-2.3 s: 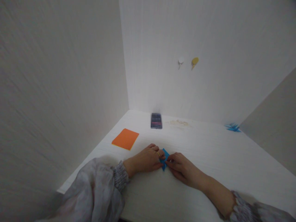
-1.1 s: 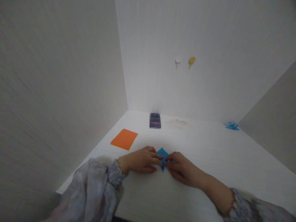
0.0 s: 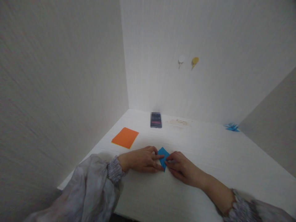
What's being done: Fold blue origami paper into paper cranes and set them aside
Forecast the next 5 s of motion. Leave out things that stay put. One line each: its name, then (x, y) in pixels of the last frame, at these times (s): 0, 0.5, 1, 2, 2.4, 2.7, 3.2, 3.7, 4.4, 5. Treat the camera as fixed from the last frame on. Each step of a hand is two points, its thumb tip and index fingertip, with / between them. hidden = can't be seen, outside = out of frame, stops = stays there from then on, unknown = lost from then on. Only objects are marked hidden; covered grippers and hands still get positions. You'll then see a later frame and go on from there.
right hand: (171, 170)/(164, 167) (170, 170)/(165, 169) (169, 169)/(166, 167) (166, 168)/(165, 166) (165, 164)/(166, 166) (165, 163)/(165, 164) (164, 163)/(164, 162) (165, 163)/(164, 162) (164, 162)/(164, 161) (166, 156)/(168, 156)

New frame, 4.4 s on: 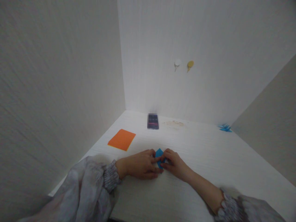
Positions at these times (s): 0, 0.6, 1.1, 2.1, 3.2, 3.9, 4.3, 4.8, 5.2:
left hand: (157, 179)/(163, 174) (156, 179)/(163, 173) (154, 181)/(163, 173) (154, 185)/(163, 175) (153, 190)/(163, 178) stops
right hand: (161, 165)/(161, 163) (163, 158)/(165, 158) (164, 155)/(166, 156) (159, 147)/(165, 152) (158, 146)/(163, 150) (159, 151)/(165, 152) (158, 148)/(162, 151) (156, 151)/(164, 152) (157, 146)/(162, 150)

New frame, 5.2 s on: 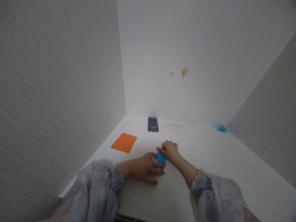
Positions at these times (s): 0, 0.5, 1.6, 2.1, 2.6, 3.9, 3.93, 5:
blue origami paper: (161, 160) (161, 160) (161, 157) (161, 150) (161, 152) (158, 160) (158, 161) (159, 163)
left hand: (157, 186)/(165, 176) (157, 184)/(165, 178) (161, 167)/(162, 159) (159, 154)/(158, 149) (159, 154)/(157, 150) (154, 157)/(158, 156) (154, 157)/(158, 156) (156, 160)/(162, 160)
right hand: (158, 148)/(163, 151) (158, 148)/(163, 150) (164, 153)/(166, 155) (167, 147)/(165, 148) (165, 151)/(164, 145) (164, 157)/(161, 158) (164, 157)/(162, 158) (168, 160)/(161, 161)

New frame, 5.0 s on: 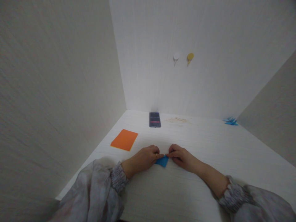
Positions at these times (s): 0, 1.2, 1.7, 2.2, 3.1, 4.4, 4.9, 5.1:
left hand: (159, 158)/(165, 157) (160, 157)/(164, 157) (160, 158)/(164, 158) (161, 158)/(163, 159) (161, 158)/(163, 159) (155, 159)/(159, 159) (158, 159)/(163, 157) (160, 159)/(163, 158)
right hand: (173, 158)/(165, 159) (172, 161)/(167, 161) (172, 161)/(167, 161) (171, 162)/(166, 161) (172, 161)/(162, 156) (171, 162)/(164, 159) (170, 161)/(164, 159) (168, 161)/(165, 160)

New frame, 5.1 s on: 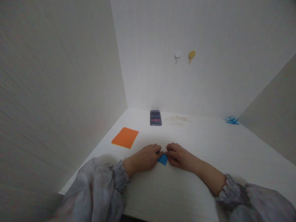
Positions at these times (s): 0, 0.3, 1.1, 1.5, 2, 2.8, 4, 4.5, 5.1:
left hand: (160, 157)/(163, 156) (156, 156)/(158, 156) (154, 155)/(157, 155) (156, 158)/(163, 157) (161, 158)/(165, 157) (162, 158)/(167, 155) (164, 161)/(168, 157) (163, 161)/(168, 157) (165, 162)/(168, 158)
right hand: (169, 160)/(165, 158) (172, 157)/(169, 158) (172, 158)/(165, 154) (168, 165)/(166, 156) (168, 159)/(166, 158) (168, 154)/(168, 155) (169, 152)/(169, 154) stops

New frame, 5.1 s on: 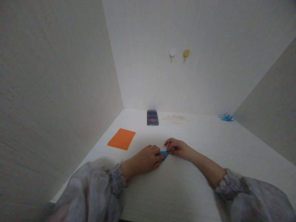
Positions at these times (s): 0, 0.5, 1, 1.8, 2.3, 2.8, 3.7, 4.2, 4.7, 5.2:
right hand: (168, 153)/(168, 153) (169, 146)/(168, 147) (172, 157)/(163, 154) (174, 161)/(166, 157) (173, 160)/(168, 159) (172, 160)/(168, 158) (173, 164)/(164, 161) (172, 165)/(165, 163) (171, 164)/(165, 164) (172, 161)/(167, 162)

